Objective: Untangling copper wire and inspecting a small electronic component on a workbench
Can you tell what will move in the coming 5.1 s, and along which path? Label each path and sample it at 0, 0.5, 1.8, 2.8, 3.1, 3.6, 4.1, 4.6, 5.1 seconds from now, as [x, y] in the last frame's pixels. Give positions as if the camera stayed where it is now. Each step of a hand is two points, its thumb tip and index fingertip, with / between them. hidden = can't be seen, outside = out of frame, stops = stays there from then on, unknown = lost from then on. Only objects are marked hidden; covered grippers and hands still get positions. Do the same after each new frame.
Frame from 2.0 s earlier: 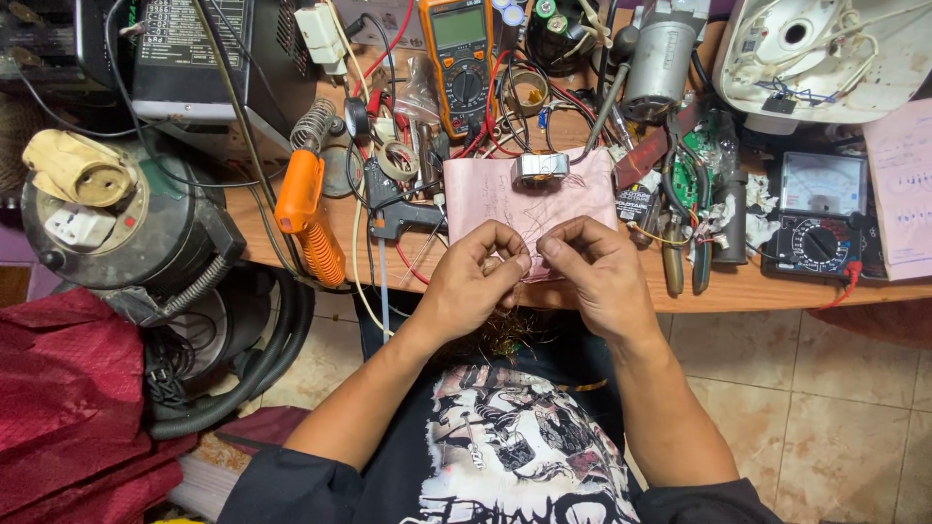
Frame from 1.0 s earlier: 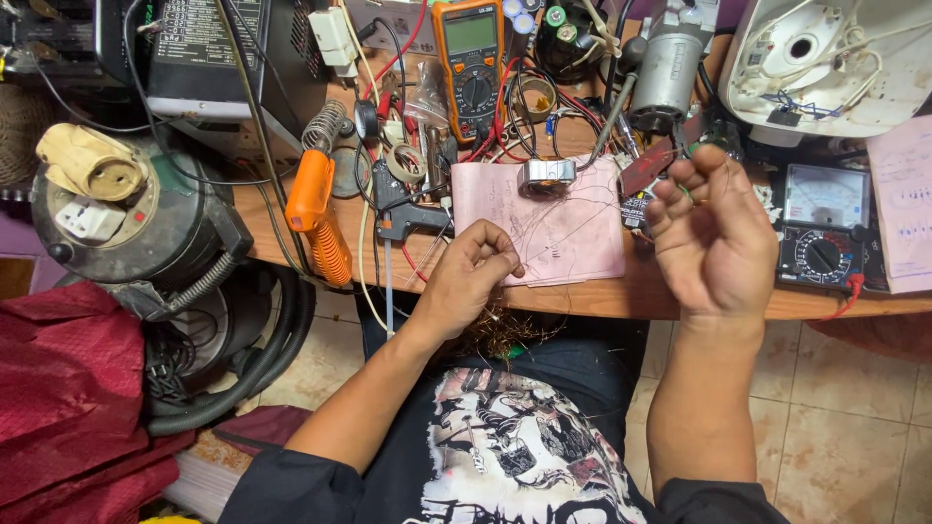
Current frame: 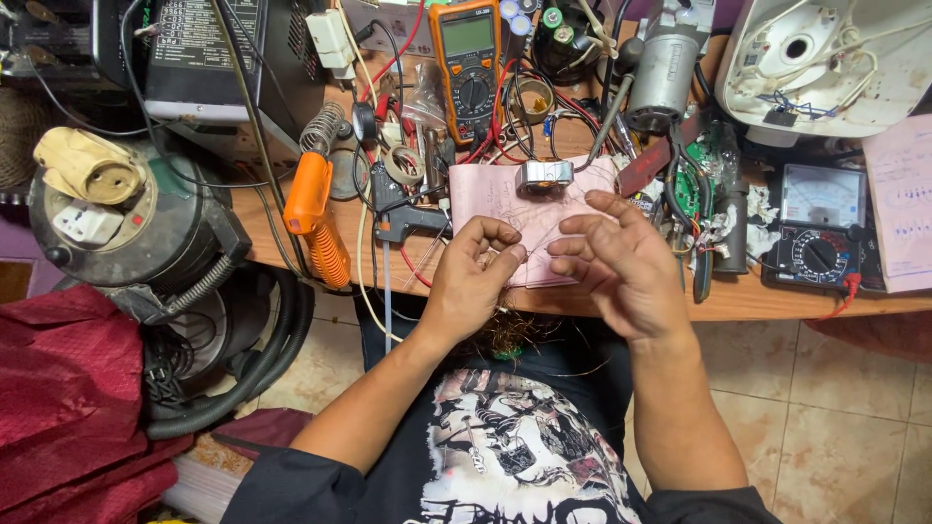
thin copper wire strand: [542, 240] [547, 255] [537, 258] [608, 246] [639, 241] [692, 239] [558, 276] [562, 251] [575, 261]
left hand: [517, 251]/[516, 238] [523, 253]/[519, 243] [536, 267]/[531, 263] [497, 286]/[492, 289] [517, 333]/[498, 304] [559, 320]/[558, 238] [525, 232]/[545, 243] [549, 220]/[572, 207] [564, 273]/[546, 245]
right hand: [593, 233]/[592, 203] [589, 223]/[583, 237] [538, 290]/[535, 266] [754, 209]/[726, 204] [806, 202]/[817, 195] [887, 202]/[874, 191] [806, 174]/[857, 129] [547, 278]/[553, 252] [597, 240]/[578, 233]

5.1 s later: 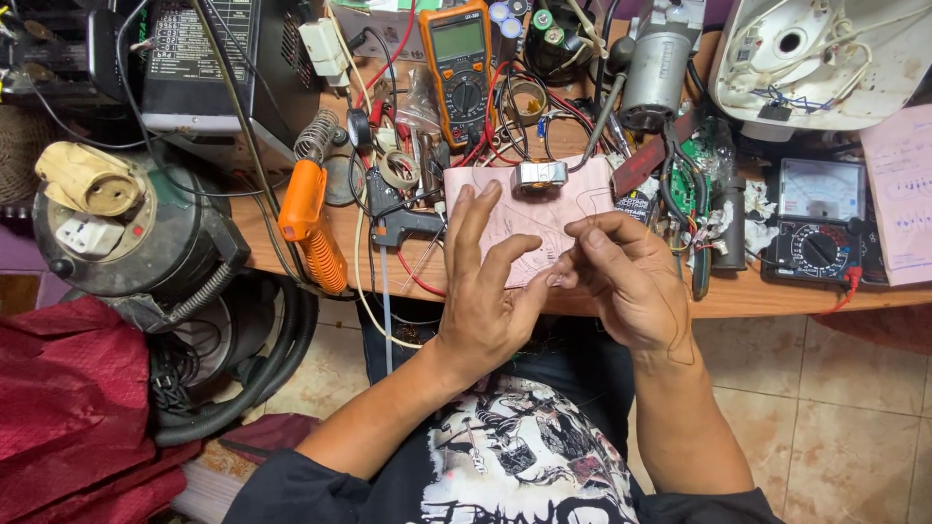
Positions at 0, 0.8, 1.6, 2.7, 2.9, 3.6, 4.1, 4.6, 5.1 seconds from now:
thin copper wire strand: [568, 259] [543, 265] [558, 261] [557, 270] [554, 280] [550, 267] [549, 259] [544, 263] [540, 256]
left hand: [554, 271]/[535, 244] [545, 270]/[544, 269] [532, 263]/[535, 256] [540, 276]/[546, 268] [548, 283]/[550, 279] [528, 272]/[531, 269] [532, 271]/[540, 266] [536, 272]/[538, 269] [524, 257]/[533, 251]
right hand: [588, 238]/[570, 231] [548, 267]/[543, 250] [691, 239]/[701, 198] [583, 246]/[581, 236] [571, 238]/[570, 226] [580, 263]/[576, 252] [566, 256]/[574, 247] [553, 254]/[546, 242] [576, 243]/[571, 236]

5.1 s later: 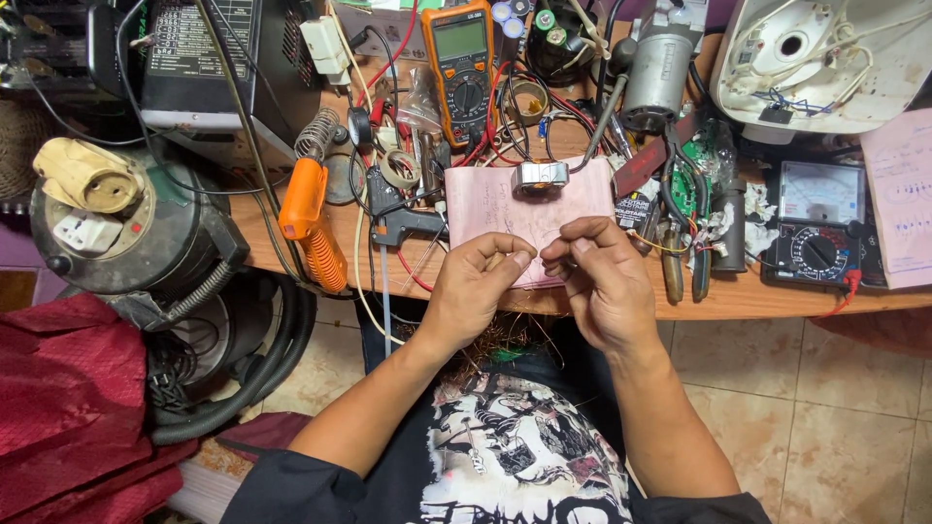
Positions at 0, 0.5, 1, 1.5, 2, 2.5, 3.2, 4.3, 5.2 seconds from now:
thin copper wire strand: [542, 256] [549, 259] [544, 257] [561, 239] [613, 253] [592, 239] [563, 216] [582, 224] [561, 209]
left hand: [526, 257]/[535, 251] [532, 265]/[533, 257] [533, 271]/[542, 261] [514, 263]/[523, 254] [463, 247]/[467, 222] [534, 286]/[523, 225] [406, 205]/[421, 183] [445, 205]/[459, 217] [486, 195]/[504, 198]
right hand: [578, 243]/[573, 237] [586, 244]/[568, 229] [558, 246]/[581, 202] [600, 234]/[636, 198] [720, 216]/[750, 213] [644, 206]/[656, 214] [711, 204]/[733, 218] [721, 216]/[743, 230] [633, 256]/[612, 228]

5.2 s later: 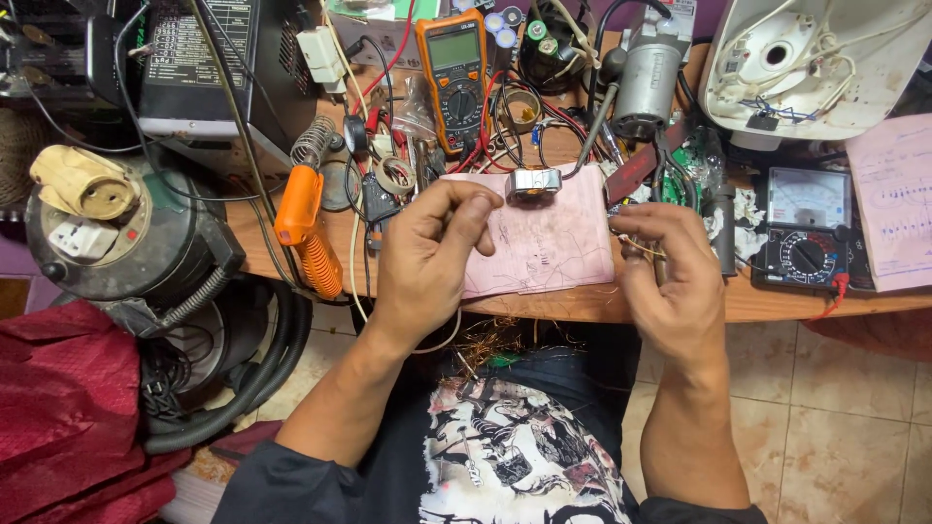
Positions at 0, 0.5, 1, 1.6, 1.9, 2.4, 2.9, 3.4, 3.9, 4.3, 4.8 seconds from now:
thin copper wire strand: [556, 211] [562, 237] [577, 225] [540, 245] [525, 218] [520, 219] [565, 257] [626, 222] [610, 214] [576, 204] [544, 267]
tangled clump of copper wire: [489, 345] [489, 345] [489, 345] [489, 345] [489, 345] [472, 359] hidden hidden hidden hidden hidden
left hand: [481, 198]/[500, 201] [538, 236]/[542, 246] [467, 250]/[450, 218] [468, 222]/[493, 224] [505, 205]/[531, 207] [500, 209]/[521, 210] [551, 255]/[561, 261] [534, 253]/[532, 249] [551, 210]/[530, 136] [512, 187]/[520, 194] [537, 255]/[529, 258]
right hand: [628, 258]/[607, 230] [588, 239]/[582, 239] [862, 195]/[848, 195] [772, 237]/[809, 184] [494, 340]/[498, 282] [507, 354]/[490, 349] [589, 232]/[617, 173] [802, 160]/[747, 156] [661, 210]/[647, 193] [632, 222]/[617, 209] [549, 270]/[540, 263]

